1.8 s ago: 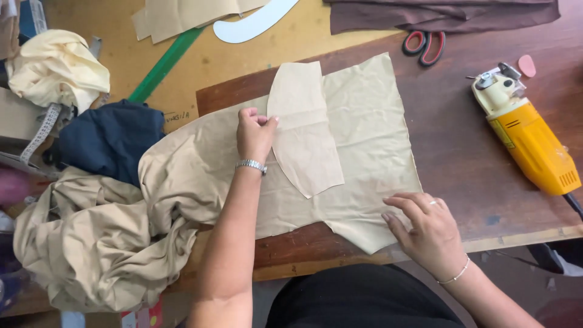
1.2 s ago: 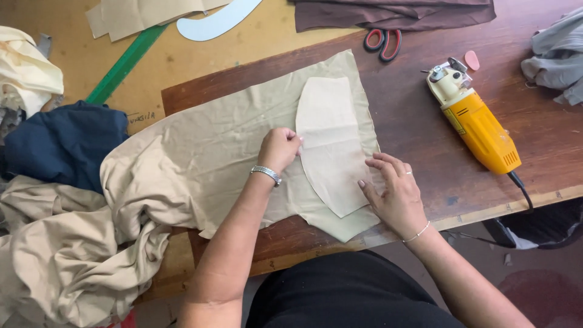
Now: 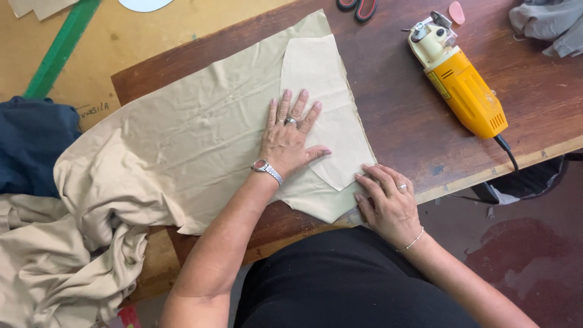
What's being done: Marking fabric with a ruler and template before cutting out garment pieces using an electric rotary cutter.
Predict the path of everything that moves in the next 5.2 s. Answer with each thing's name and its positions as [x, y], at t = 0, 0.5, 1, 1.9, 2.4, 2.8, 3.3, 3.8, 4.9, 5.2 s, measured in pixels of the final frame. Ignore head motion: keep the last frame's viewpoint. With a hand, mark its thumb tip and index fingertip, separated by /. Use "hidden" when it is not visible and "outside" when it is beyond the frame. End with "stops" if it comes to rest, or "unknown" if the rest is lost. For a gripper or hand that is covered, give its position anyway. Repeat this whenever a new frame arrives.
pink tailor's chalk: [456, 13] [456, 13] [456, 13] [456, 13] [456, 13] [456, 13] [455, 11] [450, 8] [322, 38] [315, 36]
left hand: [331, 153]/[319, 103] [332, 153]/[319, 104] [330, 154]/[317, 105] [345, 121]/[316, 67] [344, 117]/[325, 80] [355, 123]/[331, 76] [352, 112]/[331, 67] [351, 116]/[323, 50] [340, 111]/[325, 51] [340, 110]/[324, 49]
right hand: [357, 195]/[358, 176] [359, 199]/[360, 180] [353, 204]/[362, 170] [349, 201]/[362, 172] [351, 207]/[363, 176] [492, 9]/[495, 0] [456, 23]/[467, 12] [455, 21]/[460, 7] [334, 31]/[329, 34] [324, 31]/[319, 31]

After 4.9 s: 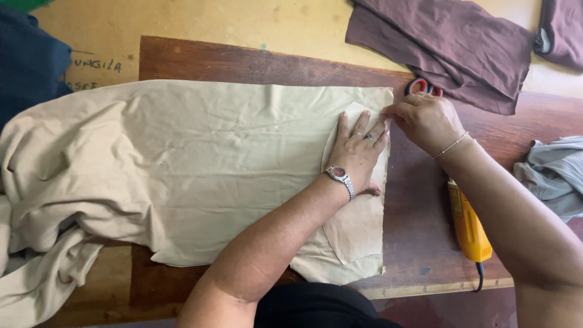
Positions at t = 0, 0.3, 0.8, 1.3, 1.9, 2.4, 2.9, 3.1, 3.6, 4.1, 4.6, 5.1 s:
pink tailor's chalk: [384, 115] [378, 109] [362, 105] [389, 170] hidden hidden hidden hidden hidden hidden [342, 261] [337, 253]
left hand: [380, 194]/[389, 133] [381, 193]/[389, 132] [380, 193]/[387, 132] [379, 192]/[387, 133] [378, 214]/[382, 211] [364, 236]/[384, 211] [362, 240]/[382, 210] [363, 241]/[382, 211] [361, 240]/[383, 212] [363, 243]/[383, 211] [356, 248]/[377, 213] [357, 245]/[378, 213]
right hand: [397, 114]/[392, 115] [387, 109]/[383, 107] [371, 104]/[368, 101] [392, 167]/[398, 167] [367, 249]/[366, 252] [368, 272]/[358, 263] [364, 273]/[352, 263] [372, 268]/[360, 261] [388, 263]/[379, 254] [372, 276]/[373, 273] [344, 262]/[348, 265] [339, 257]/[342, 255]

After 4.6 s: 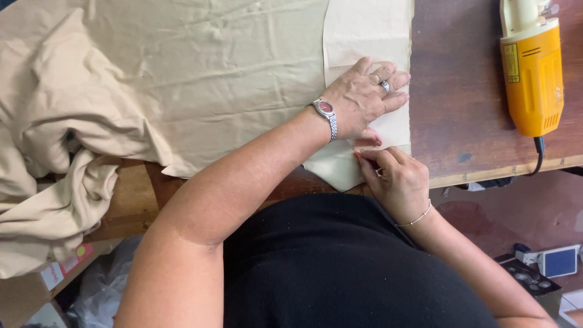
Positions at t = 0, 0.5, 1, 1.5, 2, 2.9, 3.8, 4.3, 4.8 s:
pink tailor's chalk: [358, 155] [352, 147] hidden hidden hidden [324, 99] [323, 51] outside outside
left hand: [377, 144]/[400, 99] [378, 140]/[401, 98] [397, 143]/[406, 95] [434, 133]/[410, 93] [433, 142]/[403, 113] [437, 141]/[409, 92] stops
right hand: [361, 157]/[366, 159] [355, 152]/[358, 149] [396, 42]/[385, 32] [377, 113]/[360, 113] [364, 164]/[349, 159] [341, 113]/[321, 106] [337, 55]/[321, 54] outside outside

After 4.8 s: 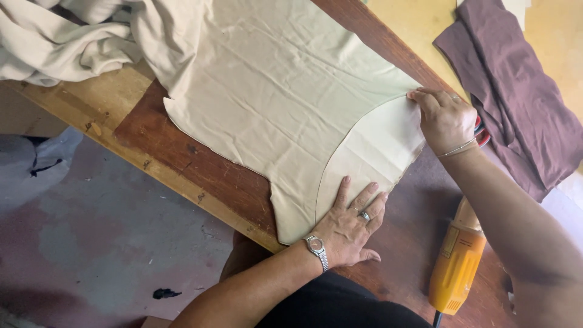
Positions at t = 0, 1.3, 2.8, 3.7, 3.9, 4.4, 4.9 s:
curved paper pattern template: [372, 159] [369, 178] [197, 75] stops
pink tailor's chalk: [409, 96] [522, 98] stops
yellow electric rotary cutter: [458, 255] [458, 255] [475, 312] [432, 275] [429, 267] [421, 253] [404, 242]
left hand: [380, 260]/[384, 207] [373, 229]/[384, 214] [344, 279]/[338, 277] [349, 286]/[346, 285] [343, 285]/[345, 280] [343, 282]/[339, 280] [346, 283]/[336, 286]
right hand: [421, 92]/[416, 97] [540, 136]/[549, 107] outside/[452, 296] [453, 323]/[459, 311] [448, 317]/[439, 284] [441, 300]/[432, 269] [424, 289]/[413, 256]

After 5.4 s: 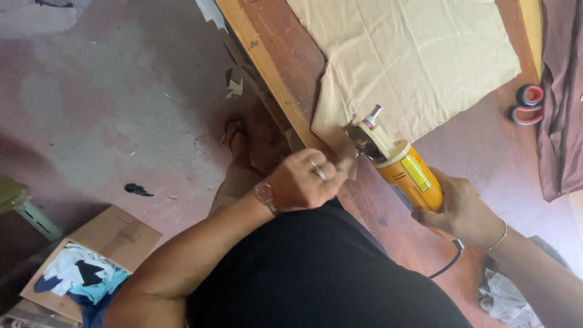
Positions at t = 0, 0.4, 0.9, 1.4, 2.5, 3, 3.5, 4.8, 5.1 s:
large beige fabric: [396, 50] [388, 48] [367, 50] [367, 46] [350, 32] stops
yellow electric rotary cutter: [404, 171] [392, 207] [369, 238] [359, 220] [342, 194] [347, 172] [356, 138] [429, 48] [447, 41]
left hand: [346, 170]/[344, 169] [352, 169]/[350, 137] [354, 137]/[364, 129] [330, 124]/[323, 125] [345, 32]/[361, 35] [315, 66]/[366, 34] [317, 62]/[368, 33] [332, 45]/[375, 16] [331, 47]/[374, 20]
right hand: [410, 212]/[407, 183] [385, 248]/[389, 229] [353, 279]/[358, 258] [342, 262]/[354, 244] [316, 217]/[334, 205] [317, 189]/[335, 187] [325, 147]/[341, 153] [405, 36]/[404, 56] [422, 29]/[422, 48]

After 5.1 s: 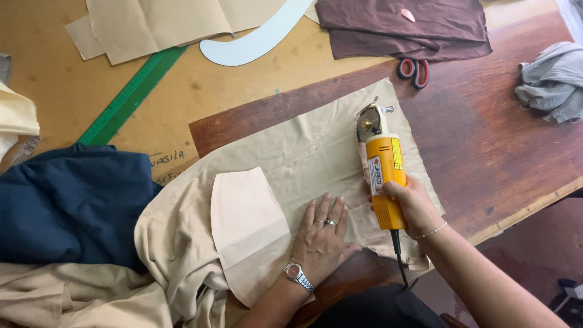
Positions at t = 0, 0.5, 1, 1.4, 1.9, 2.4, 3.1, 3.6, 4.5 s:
large beige fabric: [287, 171] [287, 171] [251, 176] [273, 187] stops
yellow electric rotary cutter: [383, 166] [382, 122] [486, 112] [567, 201] outside [559, 245] [564, 230] [558, 227] [544, 211]
curved beige fabric piece: hidden hidden [413, 168] [406, 167] [468, 191] [460, 187] [438, 189] stops
left hand: [363, 247]/[347, 208] [362, 247]/[346, 205] [335, 222]/[304, 180] [423, 146]/[391, 121] [477, 236]/[494, 187] [502, 190]/[500, 189] [493, 186]/[497, 190] [480, 188]/[497, 187] [493, 184]/[495, 191]
right hand: [379, 191]/[376, 176] [375, 139]/[373, 133] [492, 148]/[459, 122] outside/[545, 209] outside/[580, 244] [576, 277]/[562, 250] outside/[569, 239] outside/[561, 231] [563, 243]/[547, 221]

